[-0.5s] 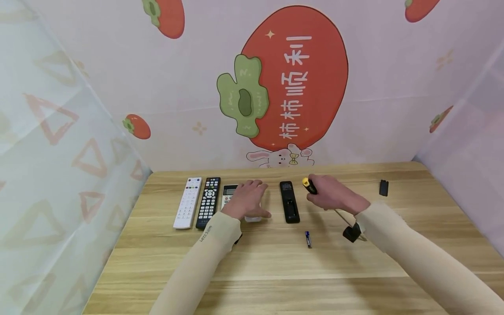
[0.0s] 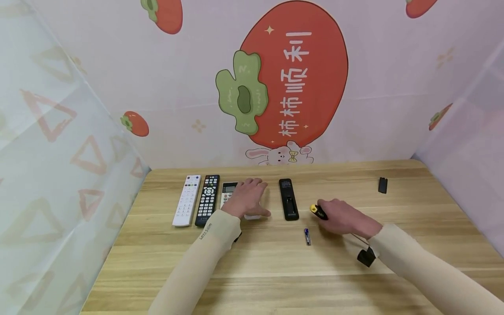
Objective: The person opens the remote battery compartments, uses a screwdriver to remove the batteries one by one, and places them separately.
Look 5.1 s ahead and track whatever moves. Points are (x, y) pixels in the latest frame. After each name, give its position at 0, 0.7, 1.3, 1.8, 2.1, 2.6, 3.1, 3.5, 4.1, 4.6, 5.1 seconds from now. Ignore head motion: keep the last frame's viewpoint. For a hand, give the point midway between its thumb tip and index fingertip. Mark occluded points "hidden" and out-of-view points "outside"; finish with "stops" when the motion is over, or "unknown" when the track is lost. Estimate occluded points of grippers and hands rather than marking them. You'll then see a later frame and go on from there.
black and yellow screwdriver: (339, 224) (345, 231) stops
slim black remote with open battery compartment: (289, 199) (289, 199) (289, 199) (291, 197) (303, 188) (332, 183) (348, 184) (353, 185) (358, 187) stops
left hand: (265, 199) (261, 198) (273, 212) (277, 222) (281, 228) (283, 235) stops
right hand: (317, 220) (318, 218) (283, 199) (284, 194) (298, 184) (328, 180) (345, 181) (351, 180) (355, 185) (350, 188) (350, 186)

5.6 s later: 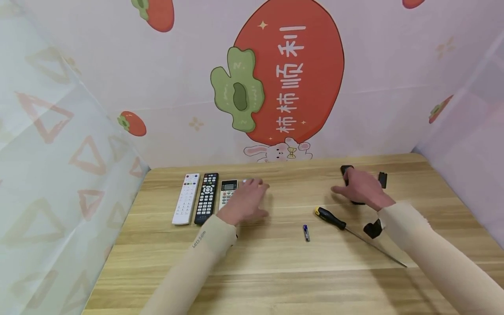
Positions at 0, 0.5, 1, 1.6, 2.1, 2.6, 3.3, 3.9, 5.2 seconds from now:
small white air-conditioner remote: (251, 197) (251, 197) (253, 198) (255, 199) (270, 199) (284, 200) (287, 196) (289, 192) (290, 185)
left hand: (266, 202) (255, 198) (253, 200) (255, 201) (271, 199) (285, 201) (288, 197) (282, 191) (287, 194)
right hand: (337, 188) (323, 202) (322, 213) (318, 211) (301, 199) (282, 199) (285, 195) (288, 191) (291, 179)

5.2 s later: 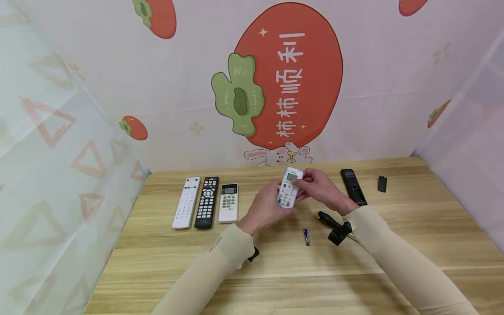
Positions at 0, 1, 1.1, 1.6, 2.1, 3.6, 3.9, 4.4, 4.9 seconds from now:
small white air-conditioner remote: (290, 188) (293, 195) (292, 195) (290, 194) (288, 184) (287, 185) (287, 188) (279, 195) (278, 201)
left hand: (287, 197) (279, 200) (280, 198) (281, 198) (277, 186) (277, 189) (278, 194) (275, 202) (278, 206)
right hand: (291, 182) (292, 198) (292, 198) (291, 198) (291, 190) (288, 184) (288, 183) (291, 185) (289, 190)

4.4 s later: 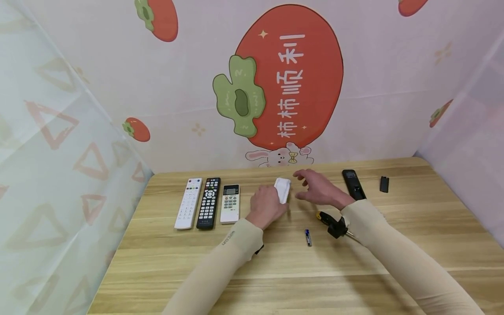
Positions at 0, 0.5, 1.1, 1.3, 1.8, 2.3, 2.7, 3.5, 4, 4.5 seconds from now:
right hand: (292, 186) (290, 191) (288, 195) (287, 197) (276, 206) (274, 210) stops

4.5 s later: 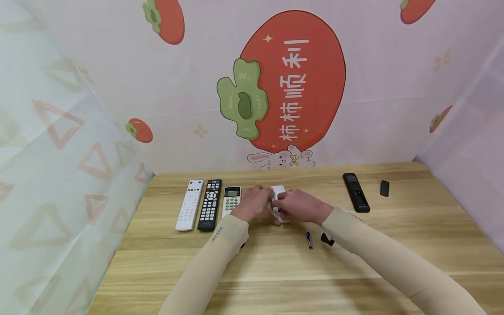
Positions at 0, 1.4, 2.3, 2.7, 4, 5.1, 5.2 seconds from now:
white battery cover: (276, 204) (313, 183) (332, 180) (332, 181) (338, 182) stops
right hand: (273, 213) (313, 186) (331, 186) (332, 187) (337, 187) (321, 225) (323, 226)

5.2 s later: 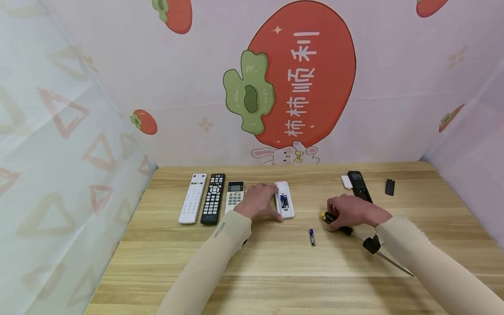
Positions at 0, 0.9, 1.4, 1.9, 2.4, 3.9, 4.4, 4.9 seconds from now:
black and yellow screwdriver: (352, 233) (353, 232) (357, 223) (353, 206) (341, 188) (311, 167) (305, 167) (303, 169)
right hand: (327, 224) (329, 225) (332, 214) (331, 196) (326, 174) (313, 149) (307, 154) (305, 157)

